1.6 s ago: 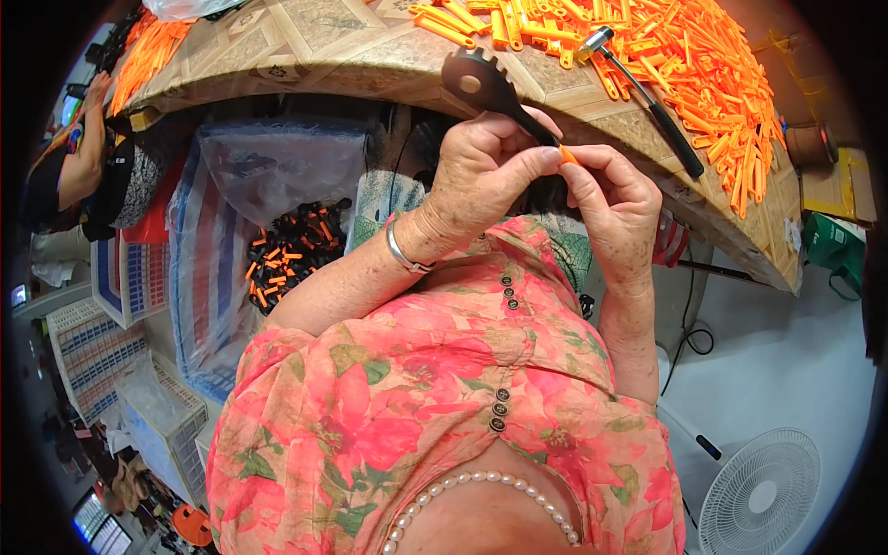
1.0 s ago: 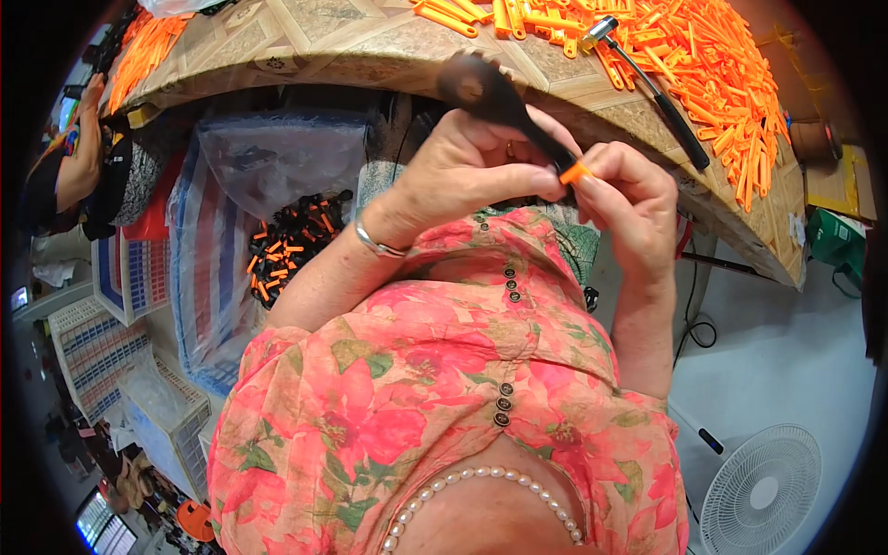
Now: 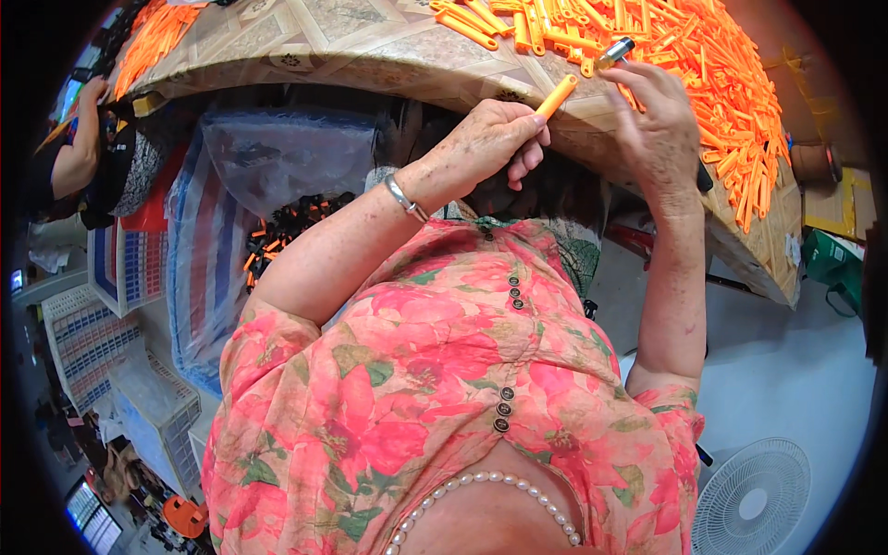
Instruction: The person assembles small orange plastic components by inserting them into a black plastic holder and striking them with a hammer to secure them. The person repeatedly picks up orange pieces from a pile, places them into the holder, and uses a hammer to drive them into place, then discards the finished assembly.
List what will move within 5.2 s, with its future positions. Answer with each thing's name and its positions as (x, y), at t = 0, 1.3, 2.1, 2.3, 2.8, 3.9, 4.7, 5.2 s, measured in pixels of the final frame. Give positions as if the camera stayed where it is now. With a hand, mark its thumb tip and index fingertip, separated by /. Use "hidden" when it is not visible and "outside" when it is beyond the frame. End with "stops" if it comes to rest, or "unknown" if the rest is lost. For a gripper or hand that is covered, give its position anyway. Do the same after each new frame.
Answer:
black pasta spoon with orange handle: (533, 122) (532, 119) (526, 125) (525, 123) (526, 118) (525, 120) (525, 111) (519, 104)
small hammer with black grip: (635, 78) (594, 128) (597, 126) (590, 129) (593, 130) (584, 131) (600, 125) (691, 98)
orange plastic handle cover: (556, 97) (555, 72) (551, 88) (554, 77) (554, 71) (553, 73) (546, 74) (554, 66)
left hand: (546, 119)/(547, 149) (546, 94)/(556, 126) (536, 108)/(548, 124) (534, 108)/(548, 123) (534, 106)/(546, 120) (534, 106)/(544, 121) (531, 102)/(539, 116) (526, 95)/(536, 115)
right hand: (610, 95)/(609, 77) (613, 156)/(600, 119) (612, 159)/(607, 117) (608, 160)/(603, 116) (611, 170)/(602, 123) (599, 167)/(590, 120) (612, 154)/(604, 110) (686, 121)/(688, 86)

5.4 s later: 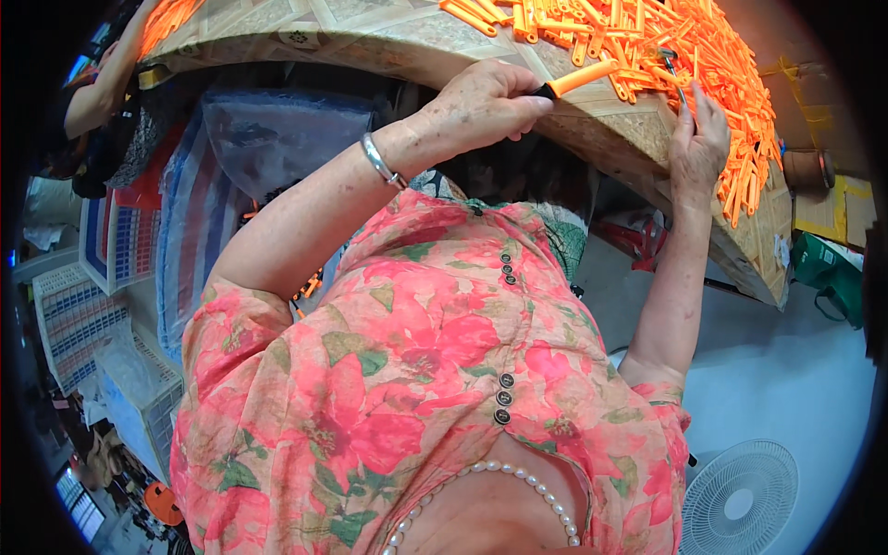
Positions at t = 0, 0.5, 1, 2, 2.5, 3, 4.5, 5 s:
black pasta spoon with orange handle: (536, 94) (558, 149) (582, 72) (481, 80) (454, 78) (448, 79) (403, 88) (396, 90)
orange plastic handle cover: (583, 76) (573, 153) (617, 122) (574, 58) (557, 39) hidden hidden hidden
left hand: (548, 106)/(544, 118) (554, 167)/(536, 142) (579, 121)/(568, 90) (507, 94)/(522, 88) (470, 80)/(484, 73) (466, 80)/(483, 74) (417, 87)/(434, 79) (403, 88)/(419, 79)
right hand: (679, 104)/(687, 83) (577, 159)/(576, 152) (615, 129)/(618, 118) (564, 114)/(564, 99) (576, 39)/(568, 17) (515, 27)/(517, 13) outside outside

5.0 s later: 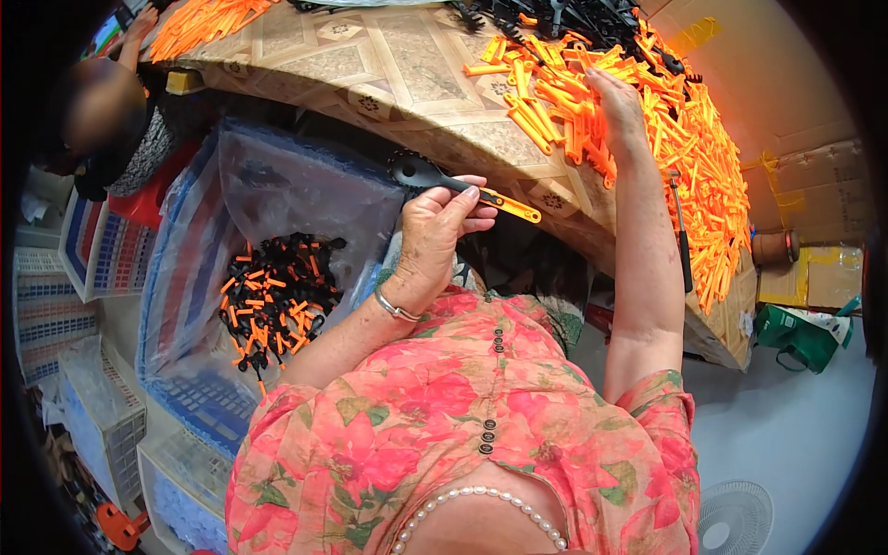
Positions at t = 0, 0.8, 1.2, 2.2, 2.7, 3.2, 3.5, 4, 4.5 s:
black pasta spoon with orange handle: (461, 187) (507, 205) (492, 204) (496, 197) (504, 192) (516, 195) (523, 203) (525, 208) (527, 213)
orange plastic handle cover: hidden hidden hidden hidden (619, 197) (586, 220) (563, 230) stops
left hand: (470, 189)/(482, 181) (520, 210)/(527, 205) (506, 207)/(514, 200) (507, 200)/(518, 193) (517, 195)/(527, 190) (530, 201)/(540, 193) (548, 221)/(551, 209) (544, 215)/(555, 214) (549, 227)/(559, 220)
right hand: (587, 68)/(581, 64) (635, 152)/(635, 142) (624, 134)/(627, 133) (631, 133)/(635, 130) (625, 209)/(632, 190) (596, 231)/(597, 218) (573, 237)/(574, 218) (569, 246)/(577, 223) (564, 247)/(572, 225)

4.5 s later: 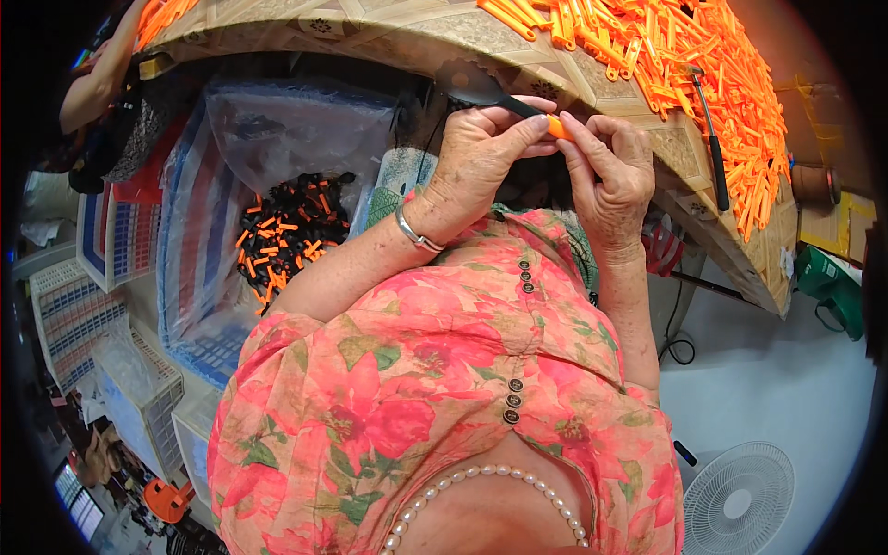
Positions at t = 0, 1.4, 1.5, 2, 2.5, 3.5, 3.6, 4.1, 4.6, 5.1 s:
black pasta spoon with orange handle: (511, 104) (531, 173) (532, 180) (546, 138) (545, 118) (548, 112) stops
small hammer with black grip: (713, 137) (713, 137) (713, 137) (713, 137) (721, 117) (636, 124) (628, 120) (641, 128) (658, 124) (629, 130)
orange plastic handle cover: (559, 128) (616, 173) (603, 167) (586, 103) (577, 79) (576, 73) (578, 65) stops
left hand: (540, 118)/(554, 111) (528, 72)/(580, 108) (548, 112)/(596, 192) (562, 139)/(577, 143) (560, 116)/(571, 120) (566, 99)/(575, 110) stops
right hand: (564, 142)/(568, 114) (615, 169)/(621, 152) (613, 169)/(611, 146) (666, 116)/(676, 86) (706, 133)/(708, 117) (632, 146)/(628, 102) (625, 148)/(619, 106) (634, 156)/(638, 109) (644, 145)/(648, 97) (628, 155)/(625, 112)

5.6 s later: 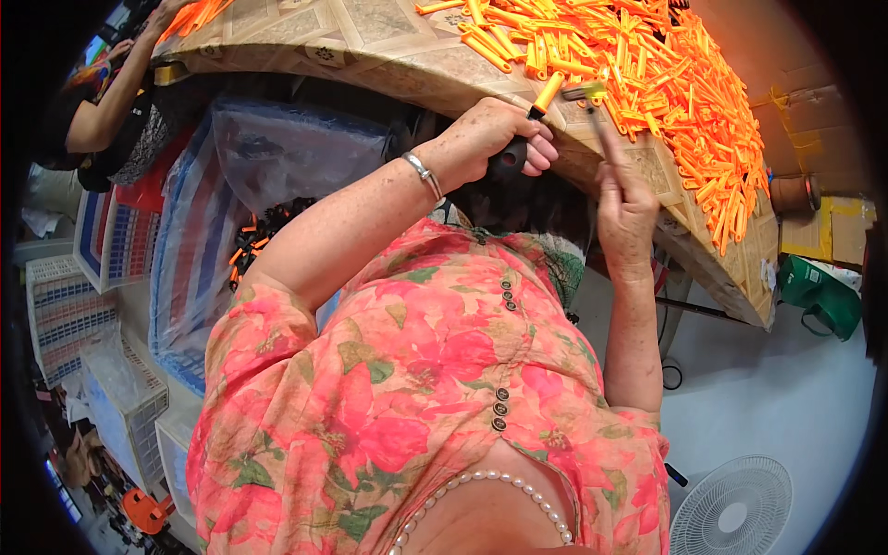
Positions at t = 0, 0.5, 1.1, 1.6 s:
black pasta spoon with orange handle: (524, 132) (503, 117) (286, 211) hidden
small hammer with black grip: (605, 142) (687, 152) (683, 149) (679, 150)
orange plastic handle cover: (549, 90) (524, 80) hidden hidden
left hand: (538, 121)/(549, 134) (508, 115)/(531, 118) (292, 215)/(281, 202) (478, 71)/(478, 40)
right hand: (610, 166)/(610, 127) (690, 166)/(696, 142) (675, 163)/(687, 142) (677, 164)/(689, 142)

